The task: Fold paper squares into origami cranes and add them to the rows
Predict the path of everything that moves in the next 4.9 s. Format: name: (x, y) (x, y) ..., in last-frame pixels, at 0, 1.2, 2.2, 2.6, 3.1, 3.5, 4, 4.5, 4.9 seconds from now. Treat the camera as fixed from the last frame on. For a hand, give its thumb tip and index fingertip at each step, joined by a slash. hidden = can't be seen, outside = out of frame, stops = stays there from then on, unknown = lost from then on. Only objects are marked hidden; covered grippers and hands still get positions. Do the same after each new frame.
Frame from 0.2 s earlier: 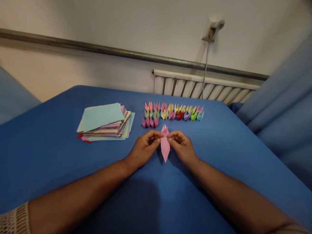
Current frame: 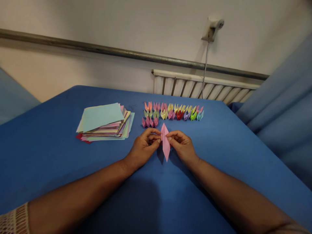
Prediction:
pink origami crane: (166, 142) (164, 135) (165, 138) (165, 136) (163, 134) (162, 133) (164, 135) (166, 132) (167, 134)
left hand: (162, 140)/(162, 134) (164, 141)/(160, 135) (166, 141)/(163, 142) (164, 143)/(160, 139) (163, 140)/(161, 141) (166, 142)/(161, 142) (165, 141)/(161, 142) (164, 146)/(167, 139) (164, 142)/(162, 135)
right hand: (168, 137)/(168, 137) (164, 140)/(168, 140) (167, 139)/(169, 146) (168, 136)/(169, 144) (168, 138)/(164, 142) (164, 140)/(164, 141) (165, 139)/(170, 139) (165, 140)/(165, 137) (168, 138)/(166, 139)

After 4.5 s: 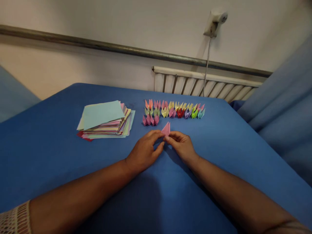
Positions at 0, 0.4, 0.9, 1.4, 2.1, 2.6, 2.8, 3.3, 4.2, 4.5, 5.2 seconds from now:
pink origami crane: (166, 130) (168, 132) (164, 135) (163, 134) (161, 135) (163, 136) (163, 137) (164, 139) (164, 141) (163, 141) (163, 144)
left hand: (164, 144)/(167, 137) (164, 139)/(163, 133) (164, 140)/(162, 132) (165, 139)/(160, 140) (165, 137)/(162, 139) (166, 139)/(165, 138) (165, 141)/(165, 141) (168, 140)/(167, 144) (167, 143)/(164, 147) (164, 143)/(163, 145) (163, 147)/(163, 149)
right hand: (166, 138)/(165, 135) (168, 136)/(167, 137) (166, 139)/(164, 140) (163, 141)/(163, 143) (163, 140)/(164, 141) (169, 139)/(166, 138) (168, 138)/(167, 137) (169, 138)/(169, 140) (170, 138)/(168, 138) (169, 141)/(167, 141) (168, 144)/(166, 145)

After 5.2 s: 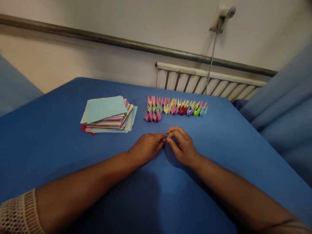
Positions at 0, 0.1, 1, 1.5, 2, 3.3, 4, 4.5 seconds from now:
pink origami crane: (165, 140) (166, 141) (166, 128) (164, 128) (161, 130) (165, 138) (165, 136) (165, 135)
left hand: (165, 143)/(165, 145) (167, 144)/(164, 148) (169, 135)/(166, 137) (168, 134)/(166, 134) (166, 132)/(164, 132) (172, 136)/(169, 138) (171, 136)/(169, 136) (170, 135)/(169, 136)
right hand: (170, 140)/(168, 141) (170, 139)/(168, 140) (167, 134)/(169, 139) (166, 137)/(168, 140) (166, 139)/(168, 143) (172, 137)/(169, 136) stops

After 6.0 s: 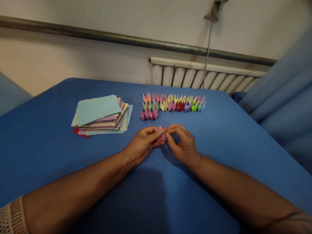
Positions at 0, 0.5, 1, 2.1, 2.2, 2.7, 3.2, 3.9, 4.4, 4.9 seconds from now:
right hand: (169, 136)/(166, 137) (166, 138)/(164, 136) (168, 137)/(166, 138) (165, 140)/(163, 140) (164, 141)/(162, 139) (166, 136)/(165, 136) (167, 131)/(168, 130) (166, 133)/(168, 128) (164, 137)/(167, 129) (166, 135)/(165, 135)

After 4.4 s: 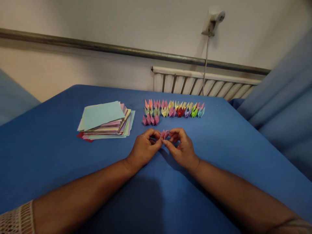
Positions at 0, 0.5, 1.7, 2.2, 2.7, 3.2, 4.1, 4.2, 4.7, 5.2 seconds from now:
left hand: (163, 139)/(161, 139) (165, 142)/(162, 142) (159, 139)/(160, 138) (162, 139)/(162, 140) (157, 138)/(157, 137) (155, 139)/(155, 137) (160, 140)/(160, 137) (159, 140)/(160, 140) (162, 140)/(162, 142) (161, 134)/(164, 132)
right hand: (165, 141)/(169, 134) (168, 140)/(166, 139) (171, 139)/(171, 139) (169, 140)/(167, 140) (171, 140)/(170, 140) (172, 142)/(172, 143) (167, 141)/(168, 138) (167, 140)/(167, 139) stops

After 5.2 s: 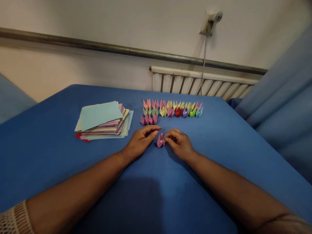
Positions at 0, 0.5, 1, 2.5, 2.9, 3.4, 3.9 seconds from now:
pink origami crane: (161, 141) (159, 147) (157, 147) (165, 139) (163, 139) stops
left hand: (159, 134)/(163, 132) (160, 139)/(159, 144) (160, 135)/(157, 143) (161, 140)/(160, 140) (165, 144)/(160, 145) (162, 143)/(163, 146) (152, 128)/(151, 135)

